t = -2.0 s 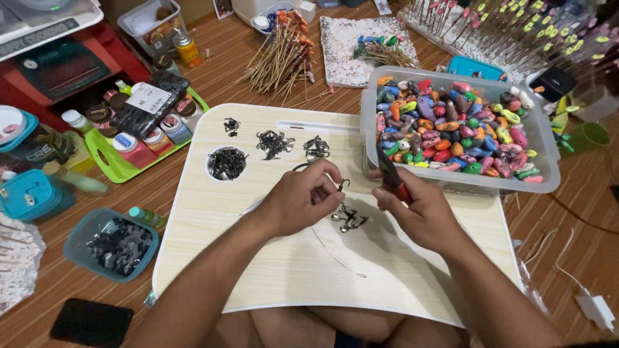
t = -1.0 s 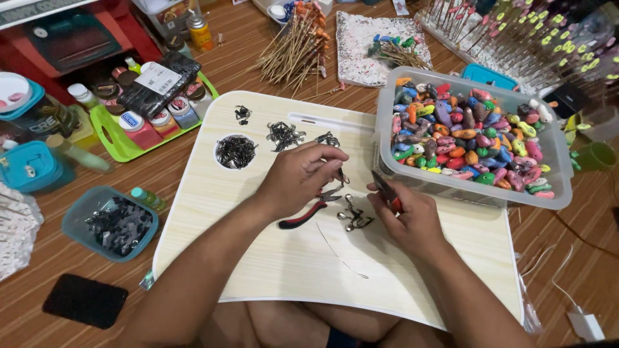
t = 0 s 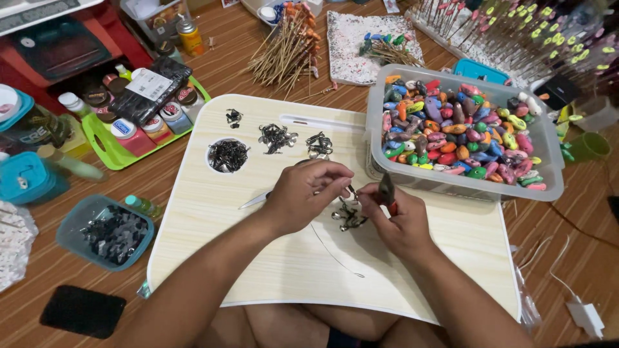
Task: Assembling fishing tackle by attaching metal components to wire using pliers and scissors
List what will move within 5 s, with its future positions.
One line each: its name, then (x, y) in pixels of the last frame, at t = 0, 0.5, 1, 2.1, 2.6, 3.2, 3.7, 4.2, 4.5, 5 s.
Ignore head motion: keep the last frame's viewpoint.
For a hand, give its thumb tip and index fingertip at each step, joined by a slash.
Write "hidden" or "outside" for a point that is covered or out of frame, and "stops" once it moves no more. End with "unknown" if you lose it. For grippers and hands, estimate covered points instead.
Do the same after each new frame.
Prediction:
long-nose pliers with red handles: (388, 194) (395, 181) (393, 202) (384, 210) (383, 196) (383, 196) (395, 189) (404, 170) (380, 191) (384, 194)
black fishing hook with spinner blade: (350, 191) (353, 190) (348, 186) (346, 193) (328, 166) (329, 151) hidden hidden hidden hidden
black fishing hook with spinner blade: hidden hidden hidden hidden (347, 204) (347, 204) (348, 203) (355, 195) (359, 178) (359, 178)
left hand: (345, 182)/(350, 174) (347, 197)/(359, 170) (343, 197)/(355, 180) (340, 201)/(356, 191) (322, 174)/(340, 160) (322, 150)/(329, 137) (340, 201)/(342, 197) (347, 198)/(340, 196) (351, 187)/(345, 184) (352, 189)/(348, 188)
right hand: (362, 203)/(361, 191) (378, 203)/(375, 187) (396, 214)/(381, 193) (382, 220)/(375, 208) (387, 209)/(377, 187) (385, 210)/(378, 190) (391, 204)/(384, 184) (385, 185)/(380, 179) (351, 201)/(361, 191) (360, 193)/(363, 191)

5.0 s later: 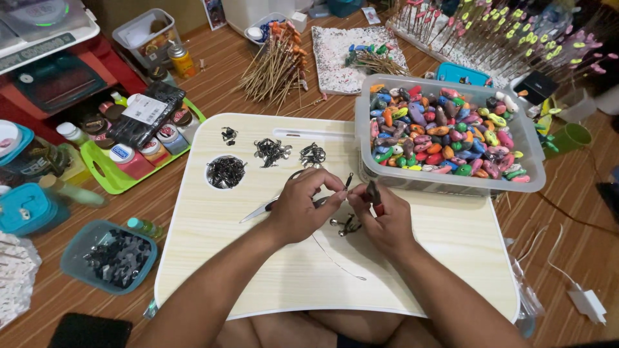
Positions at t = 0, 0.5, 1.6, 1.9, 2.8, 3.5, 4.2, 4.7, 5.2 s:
long-nose pliers with red handles: (374, 197) (385, 195) (386, 194) (385, 198) (385, 199) (378, 194) (343, 219) (338, 216) (341, 212)
small pliers with black and red handles: (319, 202) (319, 202) (313, 206) (322, 184) (321, 195) (319, 190) (285, 174) (295, 181) (300, 181)
black fishing hook with spinner blade: (348, 184) (347, 185) (352, 186) (355, 188) (353, 192) (348, 192) (313, 174) (322, 179) (327, 179)
left hand: (342, 195)/(338, 194) (346, 199)/(341, 197) (312, 226)/(296, 205) (308, 198)/(318, 198) (316, 204)/(319, 206) (323, 196)/(311, 198) (297, 175)/(275, 181) (306, 183)/(285, 190) (311, 181)/(292, 191)
right hand: (351, 198)/(353, 196) (355, 199)/(357, 194) (362, 194)/(363, 194) (364, 193)/(364, 197) (360, 197)/(361, 202) (356, 200)/(358, 203) (343, 233)/(336, 185) (337, 230)/(335, 182) (346, 224)/(342, 183)

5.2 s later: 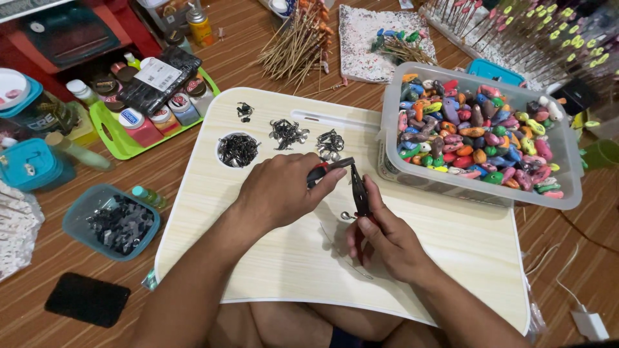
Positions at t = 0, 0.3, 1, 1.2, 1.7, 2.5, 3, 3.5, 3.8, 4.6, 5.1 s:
long-nose pliers with red handles: (363, 207) (370, 207) (376, 211) (370, 206) (376, 213) (404, 204) (398, 206) (397, 208) (398, 207) (399, 208) (407, 202)
small pliers with black and red handles: (323, 170) (331, 172) (335, 172) (332, 170) (337, 173) (319, 165) (332, 182) (334, 183) (335, 183) (326, 179) (325, 174)
black fishing hook with spinner blade: (354, 171) (362, 173) (366, 173) (362, 171) (369, 175) (348, 173) (360, 192) (358, 194) (358, 194) (354, 188) (355, 185)
left hand: (337, 172)/(314, 179) (347, 175)/(323, 182) (351, 174)/(326, 185) (348, 173)/(326, 180) (352, 173)/(331, 185) (335, 170)/(311, 174) (348, 188)/(326, 190) (350, 187)/(326, 191) (349, 190)/(327, 191) (341, 181)/(316, 188) (342, 177)/(319, 183)
right hand: (367, 221)/(367, 177) (377, 220)/(374, 178) (384, 221)/(382, 175) (374, 220)/(374, 176) (384, 222)/(383, 174) (405, 219)/(394, 197) (409, 220)/(395, 198) (407, 220)/(394, 202) (408, 218)/(396, 200) (407, 223)/(392, 199) (399, 214)/(388, 207)

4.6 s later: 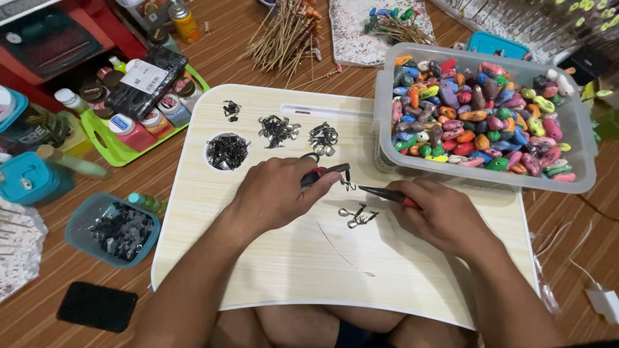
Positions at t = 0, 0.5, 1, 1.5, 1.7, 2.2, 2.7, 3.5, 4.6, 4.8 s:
long-nose pliers with red handles: (399, 197) (406, 191) (362, 222) (360, 214) (363, 214) (364, 211) (364, 206) (364, 205) (404, 184) (402, 182)
small pliers with black and red handles: (319, 173) (317, 168) (316, 160) (321, 163) (319, 162) (322, 164) (323, 161) (306, 151) (315, 142) (334, 180)
black fishing hook with spinner blade: (349, 181) (349, 177) (346, 163) (350, 165) (349, 164) (351, 167) (352, 163) (336, 154) (333, 143) hidden
left hand: (334, 175)/(310, 184) (334, 171)/(312, 178) (331, 164)/(309, 168) (335, 166)/(311, 168) (335, 165)/(309, 168) (336, 167)/(310, 169) (338, 165)/(315, 166) (320, 152)/(299, 168) (324, 150)/(313, 148) (339, 193)/(336, 191)
right hand: (409, 212)/(392, 188) (397, 205)/(386, 197) (365, 238)/(356, 185) (364, 229)/(355, 179) (365, 230)/(358, 179) (365, 223)/(356, 176) (365, 219)/(357, 176) (366, 230)/(358, 175) (394, 205)/(392, 189) (400, 203)/(394, 191)

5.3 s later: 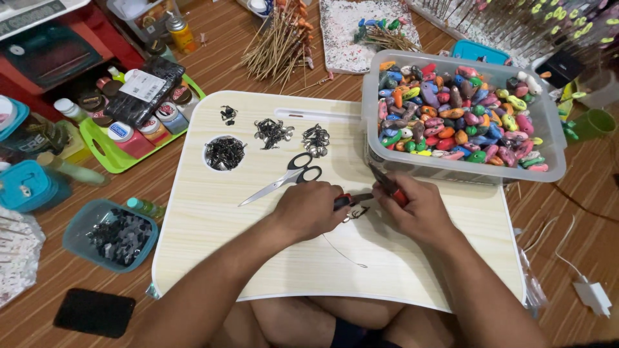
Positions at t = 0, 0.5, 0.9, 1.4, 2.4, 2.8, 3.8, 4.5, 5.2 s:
long-nose pliers with red handles: (390, 187) (364, 211) (367, 200) (382, 183) (378, 198) (376, 200) (379, 198) (362, 166) (338, 204)
small pliers with black and red handles: (344, 200) (302, 153) (302, 152) (315, 163) (317, 166) (312, 172) (311, 173) (297, 159) (282, 153)
black fishing hook with spinner blade: (346, 213) (349, 219) (346, 198) (343, 169) (349, 168) (342, 174) (339, 176) (322, 163) (309, 153)
left hand: (343, 209)/(335, 204) (314, 160)/(305, 171) (316, 154)/(313, 156) (331, 164)/(326, 163) (324, 175)/(324, 170) (317, 178)/(308, 185) (318, 182)/(306, 187) (305, 164)/(287, 168) (291, 157)/(279, 164)
right hand: (376, 198)/(378, 187) (365, 227)/(360, 208) (358, 212)/(351, 203) (341, 172)/(347, 165) (354, 175)/(357, 178) (346, 180)/(351, 185) (345, 179)/(349, 186) (349, 184)/(345, 169) (346, 223)/(335, 179)

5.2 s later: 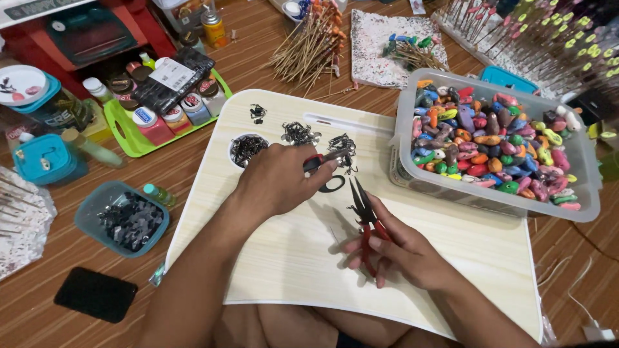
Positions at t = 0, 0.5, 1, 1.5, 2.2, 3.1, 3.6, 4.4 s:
long-nose pliers with red handles: (368, 218) (372, 215) (382, 213) (384, 211) (380, 214) (382, 222) (385, 221) (398, 215)
small pliers with black and red handles: (319, 160) (336, 174) (343, 175) (344, 173) (344, 175) (334, 170) (336, 176) (329, 173)
black fishing hook with spinner blade: (348, 164) (365, 176) (373, 178) (375, 178) (374, 177) (361, 180) stops
left hand: (329, 166)/(313, 170) (347, 181)/(323, 188) (362, 177)/(334, 186) (363, 175)/(337, 188) (362, 176)/(339, 187) (351, 176)/(326, 181) (352, 178)/(325, 183) (346, 175)/(321, 181)
right hand: (374, 240)/(366, 192) (370, 231)/(374, 181) (387, 228)/(390, 183) (387, 227)/(390, 179) (384, 230)/(388, 183) (389, 236)/(374, 191) (387, 245)/(376, 189) (398, 248)/(388, 189)

